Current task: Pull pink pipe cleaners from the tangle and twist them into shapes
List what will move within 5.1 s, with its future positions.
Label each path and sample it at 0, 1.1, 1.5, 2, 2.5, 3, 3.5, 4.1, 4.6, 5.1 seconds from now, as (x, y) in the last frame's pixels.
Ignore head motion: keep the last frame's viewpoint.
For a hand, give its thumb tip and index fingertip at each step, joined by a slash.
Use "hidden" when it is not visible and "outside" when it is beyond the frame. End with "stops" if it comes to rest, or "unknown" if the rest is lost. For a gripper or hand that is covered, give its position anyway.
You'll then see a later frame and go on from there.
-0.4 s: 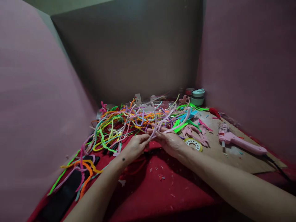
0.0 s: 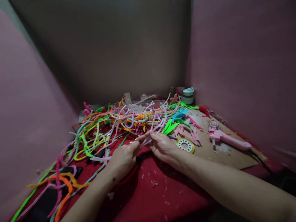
bunch of pale lilac-pink pipe cleaners: (147, 141) (146, 153) (142, 158) (141, 167) (140, 170) (142, 172) stops
bunch of light pink pipe cleaners: hidden hidden hidden (115, 123) (106, 121) (75, 113) (67, 114) (137, 143) (132, 150) (132, 152)
left hand: (137, 149)/(139, 155) (136, 162)/(137, 164) (135, 165)/(136, 167) (115, 132)/(113, 132) (110, 126)/(109, 130) (77, 111)/(80, 110) (72, 109)/(77, 111) (135, 131)/(135, 135) (128, 126)/(130, 131) (125, 124)/(129, 129)
right hand: (149, 130)/(148, 135) (165, 113)/(167, 117) (142, 159)/(132, 151) (141, 171)/(137, 166) (141, 178)/(137, 171) (138, 163)/(131, 158) (140, 174)/(120, 176) (130, 143)/(133, 143) (128, 155)/(129, 163) (129, 159)/(127, 166)

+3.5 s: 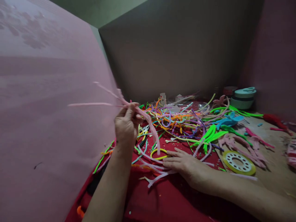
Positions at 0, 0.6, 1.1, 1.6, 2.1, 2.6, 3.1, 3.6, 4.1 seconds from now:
bunch of light pink pipe cleaners: (132, 107) (180, 141) (174, 146) (175, 148) (170, 150) (172, 155) (184, 152) (194, 135) (202, 123)
tangle of multicolored pipe cleaners: (162, 123) (162, 123) (162, 123) (162, 123) (162, 123) (162, 123) (162, 123) (158, 121) (161, 117)
left hand: (135, 104)/(137, 106) (180, 129)/(177, 133) (170, 123)/(171, 129) (169, 122)/(171, 126) (162, 121)/(164, 125) (164, 121)/(165, 125) (147, 126)/(149, 124) (149, 126)/(153, 116) (161, 117)/(163, 116)
right hand: (178, 171)/(160, 167) (172, 140)/(174, 141) (171, 151)/(171, 158) (172, 154)/(169, 160) (169, 160)/(168, 170) (171, 157)/(166, 158) (179, 145)/(178, 148) (189, 129)/(189, 130) (200, 119)/(199, 120)

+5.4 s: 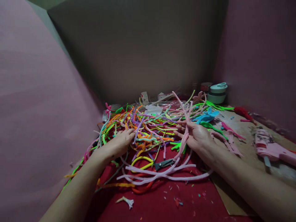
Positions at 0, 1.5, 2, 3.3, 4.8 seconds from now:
bunch of light pink pipe cleaners: (187, 129) (188, 131) (188, 130) (187, 124) (178, 135)
tangle of multicolored pipe cleaners: (141, 128) (138, 133) (137, 133) (129, 131) (134, 135)
left hand: (127, 143)/(139, 137) (129, 146)/(133, 145) (130, 145)/(133, 148) (152, 143)/(158, 139) (134, 128)/(139, 120)
right hand: (186, 123)/(184, 121) (187, 123)/(187, 122) (187, 124)/(186, 122) (184, 121)/(184, 122) (175, 128)/(175, 130)

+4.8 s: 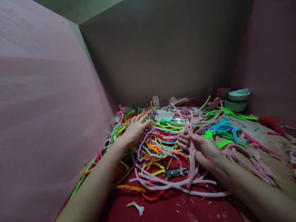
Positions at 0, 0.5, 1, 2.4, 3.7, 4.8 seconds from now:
bunch of light pink pipe cleaners: (192, 143) (194, 143) (200, 139) (197, 137) (194, 135) (195, 138)
tangle of multicolored pipe cleaners: (146, 139) (143, 142) (144, 142) (159, 127) stops
short pink pipe cleaner: hidden hidden hidden (181, 88) (190, 129) hidden
left hand: (145, 131)/(151, 123) (137, 142)/(142, 136) (137, 140)/(143, 133) (178, 97)/(178, 96) (187, 139)/(191, 137) (135, 125)/(137, 125)
right hand: (188, 135)/(189, 137) (190, 135)/(191, 137) (199, 133)/(201, 134) (197, 132)/(195, 133) (194, 130)/(195, 128) (195, 133)/(196, 130)

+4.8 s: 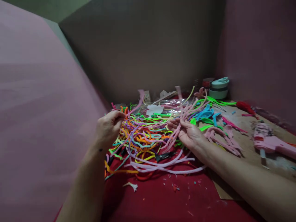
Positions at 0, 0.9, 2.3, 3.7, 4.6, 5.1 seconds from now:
tangle of multicolored pipe cleaners: (139, 134) (131, 135) (133, 131) (136, 131) stops
curved pink pipe cleaner: hidden hidden hidden (137, 95) (174, 116) hidden
left hand: (123, 119)/(126, 118) (148, 128)/(151, 123) (147, 127)/(149, 127) (139, 105)/(139, 107) (165, 120)/(166, 121) (171, 125)/(170, 128)

